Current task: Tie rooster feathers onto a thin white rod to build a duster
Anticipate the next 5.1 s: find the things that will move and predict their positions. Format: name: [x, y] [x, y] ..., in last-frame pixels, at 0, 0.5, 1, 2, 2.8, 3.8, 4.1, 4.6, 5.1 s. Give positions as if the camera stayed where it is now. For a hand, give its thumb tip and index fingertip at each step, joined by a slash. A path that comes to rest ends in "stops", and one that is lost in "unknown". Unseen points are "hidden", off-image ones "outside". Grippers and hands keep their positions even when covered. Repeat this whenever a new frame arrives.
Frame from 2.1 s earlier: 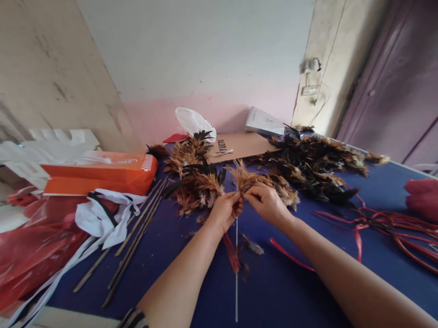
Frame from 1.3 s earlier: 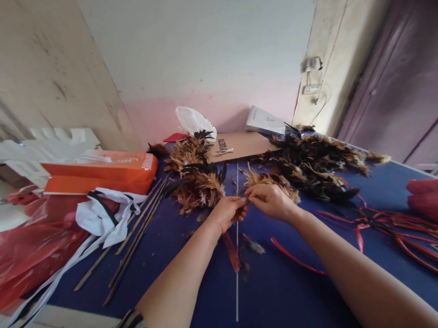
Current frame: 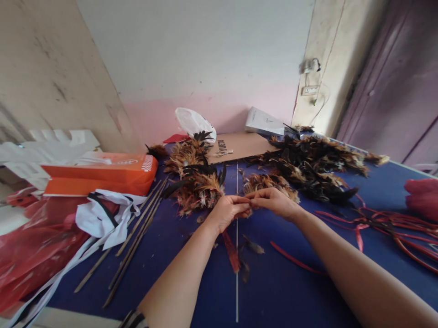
left hand: [252, 206]/[252, 204] [249, 201]/[246, 203] [250, 202]/[247, 205] [249, 207]/[244, 204] [246, 206]/[242, 204] [251, 211]/[251, 206] [249, 208]/[250, 205] [249, 206]/[253, 204] [248, 203]/[248, 202]
right hand: [253, 203]/[254, 209] [252, 197]/[248, 198] [250, 202]/[249, 203] [253, 206]/[254, 208] [252, 204]/[252, 206] [253, 207]/[250, 208] [253, 207]/[251, 210] [253, 208]/[251, 209] [251, 204]/[247, 202]

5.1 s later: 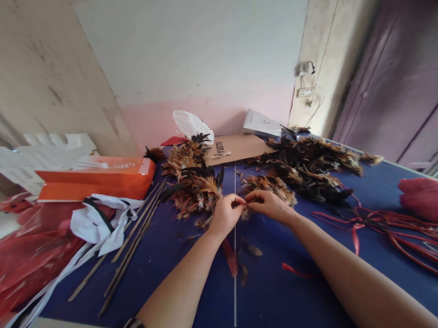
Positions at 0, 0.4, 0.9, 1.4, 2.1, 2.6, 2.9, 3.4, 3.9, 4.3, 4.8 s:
small bunch of brown rooster feathers: [245, 210] [244, 204] [241, 203] [244, 203] [242, 201] [239, 212] [216, 175] [209, 178] [191, 191] [182, 202] hidden
left hand: [246, 205]/[246, 204] [246, 203]/[245, 203] [240, 201]/[238, 202] [244, 199]/[237, 212] [239, 192]/[239, 205] [245, 202]/[246, 204] [217, 185]/[217, 185] [212, 188]/[212, 188] [194, 199]/[195, 199] [183, 205]/[183, 209] [201, 191]/[200, 198]
right hand: [249, 206]/[245, 204] [254, 201]/[251, 201] [252, 201]/[249, 201] [253, 199]/[251, 202] [255, 193]/[254, 197] [252, 195]/[247, 193] [253, 193]/[249, 189] [251, 197]/[246, 196] [253, 199]/[247, 197] [253, 201]/[247, 198] [265, 181]/[263, 181]

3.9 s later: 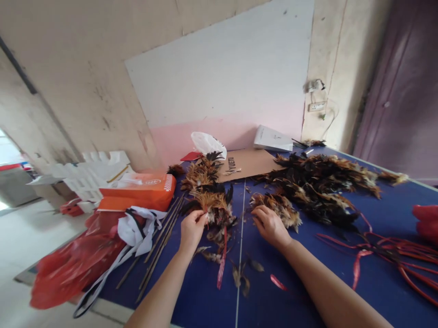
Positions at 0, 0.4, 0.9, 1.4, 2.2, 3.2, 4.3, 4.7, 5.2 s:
small bunch of brown rooster feathers: [205, 208] [198, 217] hidden hidden hidden hidden hidden hidden hidden
small bunch of orange-brown rooster feathers: hidden hidden hidden [264, 209] [259, 204] [242, 215] [240, 215] [240, 215] [237, 214]
left hand: [207, 215]/[208, 215] [198, 219]/[198, 223] [212, 210]/[211, 216] [244, 225]/[244, 232] [244, 226]/[247, 227] [245, 226]/[249, 225] [243, 225]/[245, 225] stops
right hand: [256, 218]/[251, 216] [257, 219]/[252, 217] [267, 202]/[266, 201] [270, 212]/[267, 210] [264, 207]/[265, 209] [247, 225]/[248, 232] [245, 230]/[246, 235] [247, 231]/[247, 234] [255, 221]/[255, 224]

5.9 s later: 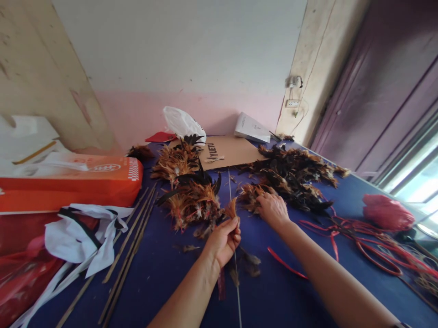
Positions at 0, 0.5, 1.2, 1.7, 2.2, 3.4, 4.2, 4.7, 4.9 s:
small bunch of orange-brown rooster feathers: [231, 210] [231, 210] [236, 215] [235, 211] [233, 209] [235, 206] [237, 207] [242, 209] [242, 210]
left hand: [237, 220]/[237, 220] [237, 220]/[237, 220] [242, 223]/[243, 223] [238, 220]/[240, 219] [240, 220]/[239, 218] [238, 219]/[238, 216] [245, 224]/[243, 226] [248, 227]/[249, 229] [249, 229]/[249, 233]
right hand: [260, 206]/[259, 203] [261, 204]/[261, 205] [251, 203]/[254, 206] [243, 212]/[242, 218] [242, 213]/[243, 215] [242, 214]/[242, 216] [242, 218]/[242, 221] [243, 220]/[247, 224] [244, 221]/[249, 225]

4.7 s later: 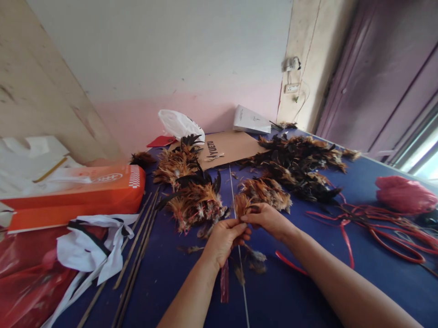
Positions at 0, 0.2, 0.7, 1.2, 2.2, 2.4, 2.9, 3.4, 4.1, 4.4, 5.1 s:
small bunch of orange-brown rooster feathers: [241, 207] [242, 207] [226, 205] [227, 206] [225, 205] [226, 205] [226, 206] [228, 206] [227, 207] [228, 206] [230, 208]
tuft of orange-brown feathers: hidden hidden hidden hidden hidden hidden hidden [264, 192] [270, 182] [282, 175] [256, 193]
left hand: [248, 225]/[250, 227] [249, 227]/[250, 231] [232, 214]/[234, 213] [235, 216]/[236, 215] [233, 215]/[234, 214] [234, 215]/[234, 214] [234, 215]/[234, 214] [235, 216]/[236, 215] [235, 216]/[235, 214] [235, 216]/[236, 215] [238, 218]/[239, 217]
right hand: [243, 218]/[247, 222] [244, 220]/[250, 223] [237, 224]/[237, 217] [247, 212]/[247, 210] [272, 197]/[270, 199] [271, 197]/[270, 201] [266, 198]/[265, 199] [259, 200]/[263, 199] [273, 189]/[272, 191] [280, 181]/[282, 184] [256, 199]/[259, 199]

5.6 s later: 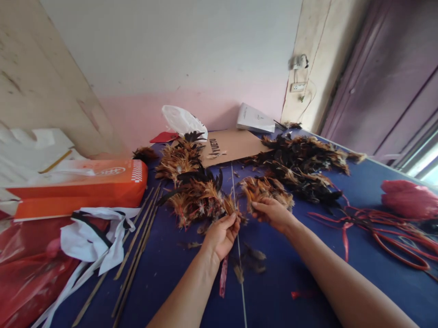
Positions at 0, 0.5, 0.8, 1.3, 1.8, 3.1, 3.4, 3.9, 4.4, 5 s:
small bunch of orange-brown rooster feathers: [231, 207] [230, 204] [230, 204] [233, 203] [223, 201] [230, 202] [229, 202] [235, 202] [237, 204] [223, 203]
tuft of orange-brown feathers: [250, 199] [253, 204] [242, 213] [242, 211] [242, 200] hidden hidden hidden hidden hidden
left hand: [235, 216]/[235, 214] [234, 213]/[235, 211] [234, 211]/[235, 209] [240, 215]/[242, 213] [233, 209]/[233, 206] [237, 213]/[237, 213] [238, 213]/[238, 214] [242, 216]/[241, 215] [246, 220]/[247, 221] [231, 211]/[231, 210]
right hand: [252, 204]/[253, 206] [256, 202]/[255, 205] [246, 211]/[249, 223] [244, 216]/[249, 225] [245, 210]/[246, 214] [240, 211]/[235, 213] [241, 214]/[233, 210] [243, 212]/[246, 214] [244, 214]/[243, 215] [249, 203]/[251, 207]

